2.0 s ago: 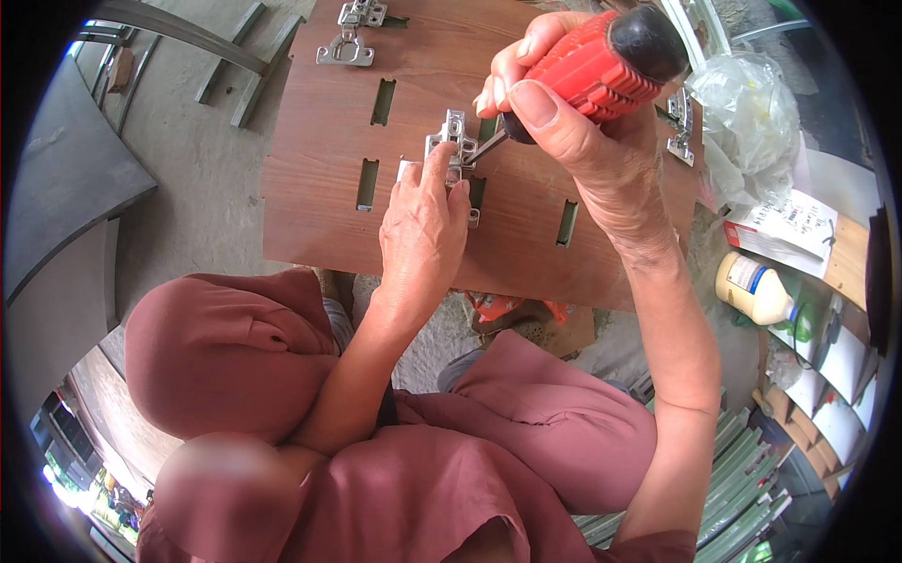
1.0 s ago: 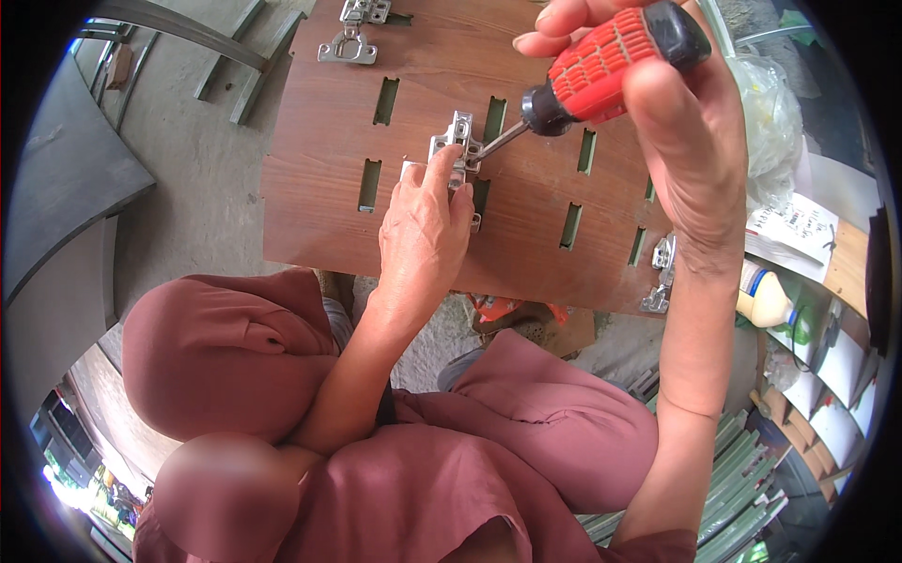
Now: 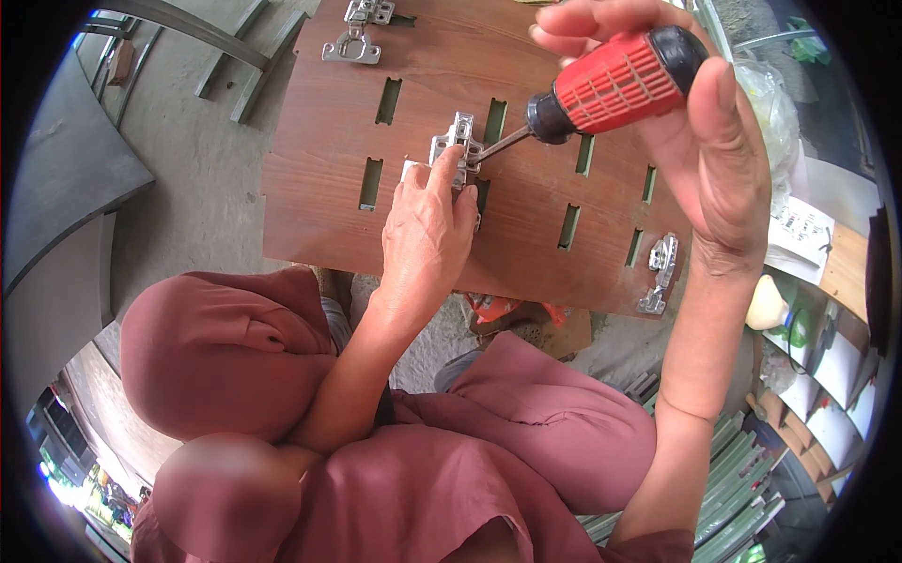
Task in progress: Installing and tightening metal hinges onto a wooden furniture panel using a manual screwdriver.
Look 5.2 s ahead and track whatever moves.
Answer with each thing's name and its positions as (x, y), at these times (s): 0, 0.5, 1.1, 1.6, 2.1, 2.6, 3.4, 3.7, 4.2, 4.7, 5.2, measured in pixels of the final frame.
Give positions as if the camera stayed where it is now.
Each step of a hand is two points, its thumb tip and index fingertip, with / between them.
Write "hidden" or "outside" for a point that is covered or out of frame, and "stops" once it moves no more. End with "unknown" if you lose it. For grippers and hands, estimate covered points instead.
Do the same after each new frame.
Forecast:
red and black screwdriver: (592, 93) (588, 105) (588, 112) (586, 102) (594, 99) (594, 84) (594, 108) (595, 102) (593, 88) (592, 103) (601, 112)
right hand: (807, 89)/(615, 7) (551, 162)/(536, 52) (550, 178)/(535, 40) (581, 191)/(553, 46) (589, 148)/(564, 32) (608, 143)/(567, 20) (592, 168)/(570, 49) (584, 151)/(571, 47) (597, 144)/(577, 40) (588, 159)/(560, 40) (599, 158)/(573, 50)

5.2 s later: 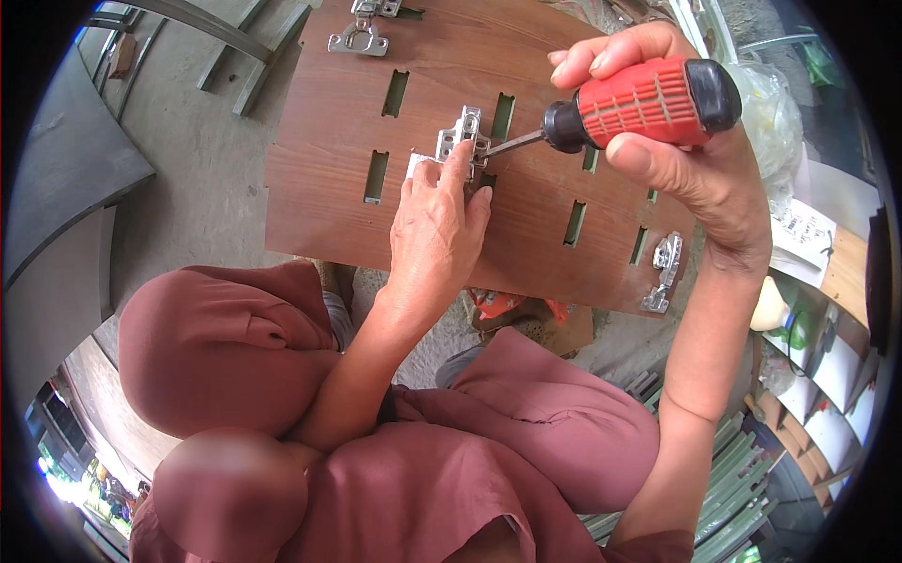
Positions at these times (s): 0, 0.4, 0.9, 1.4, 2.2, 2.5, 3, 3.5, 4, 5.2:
red and black screwdriver: (615, 108) (614, 98) (615, 101) (607, 88) (554, 74) (551, 79) (564, 86) (557, 77) (556, 68) (555, 84)
right hand: (614, 154)/(586, 45) (611, 151)/(590, 41) (613, 151)/(601, 51) (591, 136)/(584, 49) (543, 114)/(536, 16) (575, 73)/outside (623, 60)/outside (585, 82)/outside (572, 97)/outside (570, 108)/(556, 6)

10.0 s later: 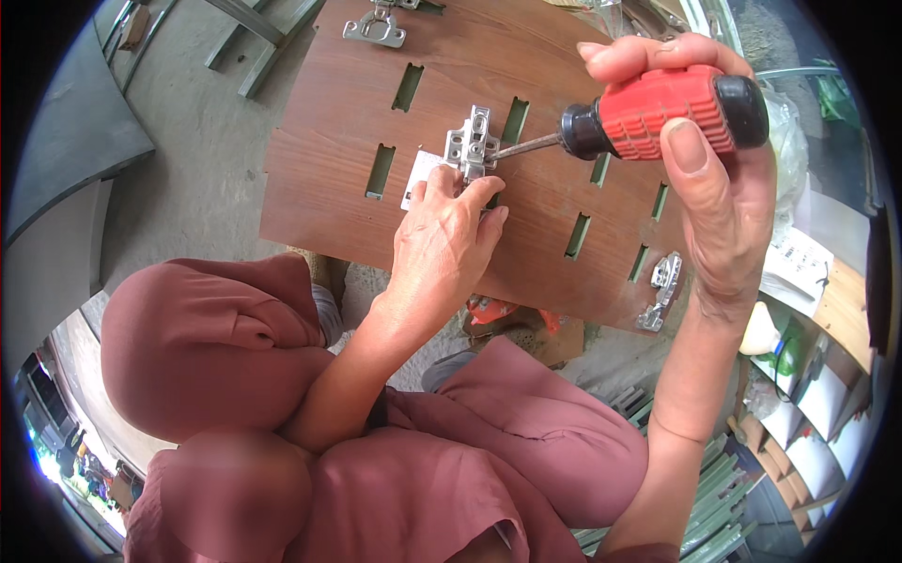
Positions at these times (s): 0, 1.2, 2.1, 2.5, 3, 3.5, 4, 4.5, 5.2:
red and black screwdriver: (634, 118) (631, 126) (632, 126) (624, 134) (630, 131) (630, 102) (639, 120) (642, 123) (637, 114)
left hand: (496, 217)/(494, 183) (475, 188)/(465, 160) (480, 197)/(467, 158) (474, 199)/(463, 158) unknown
right hand: (688, 135)/(662, 27) (652, 159)/(644, 32) (598, 183)/(605, 57) (610, 205)/(596, 49) (631, 186)/(617, 58) (720, 157)/(639, 19) (684, 138)/(646, 33) (685, 140)/(644, 33) (671, 157)/(644, 28)

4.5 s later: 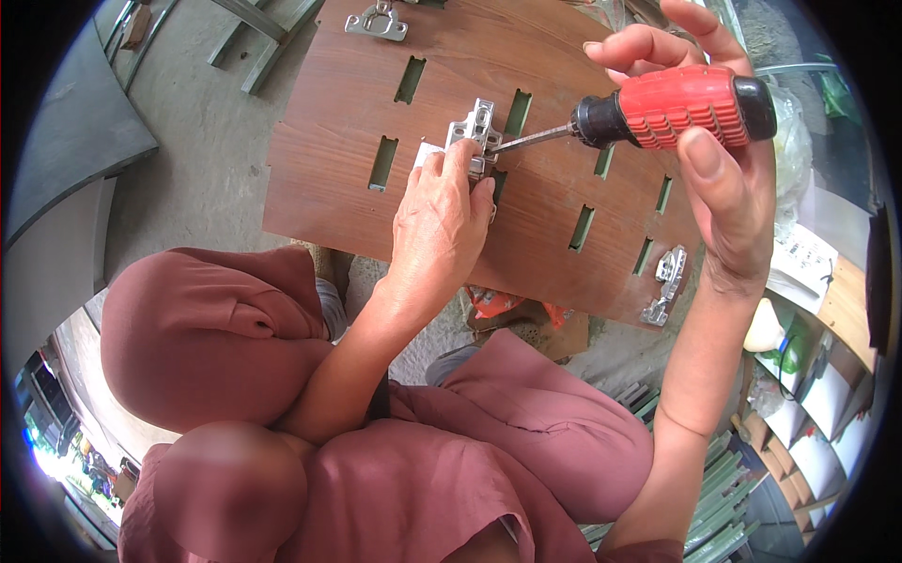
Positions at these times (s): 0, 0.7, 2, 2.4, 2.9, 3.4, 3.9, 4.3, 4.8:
red and black screwdriver: (648, 110) (644, 101) (647, 109) (749, 129) (773, 372) (761, 349) (767, 334) (763, 334) (758, 341)
left hand: (483, 185)/(471, 153) (487, 186)/(472, 151) (482, 193)/(470, 149) (472, 183)/(462, 145) (653, 253)/(677, 221) (628, 337)/(659, 317) (632, 323)/(656, 308) stops
right hand: (691, 126)/(649, 22) (678, 142)/(650, 18) (662, 153)/(638, 49) (806, 135)/(767, 84) (801, 387)/(795, 370) (784, 351)/(776, 338) (782, 352)/(790, 321) (784, 366)/(791, 329) (778, 374)/(791, 326)

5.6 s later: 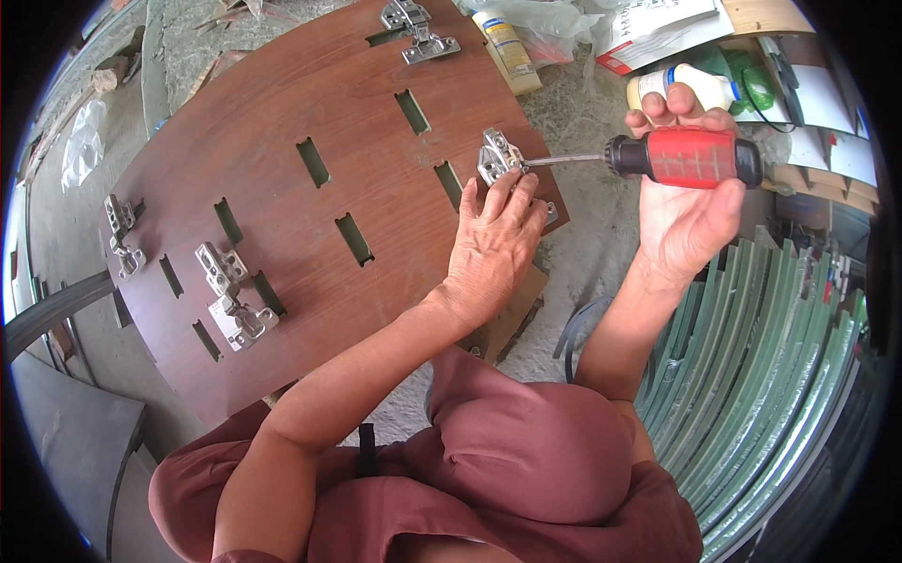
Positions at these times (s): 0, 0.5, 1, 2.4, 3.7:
right hand: (744, 194)/(705, 84) (727, 198)/(697, 90) (790, 224)/(709, 94) (733, 162)/(727, 110) (720, 142)/(709, 132)

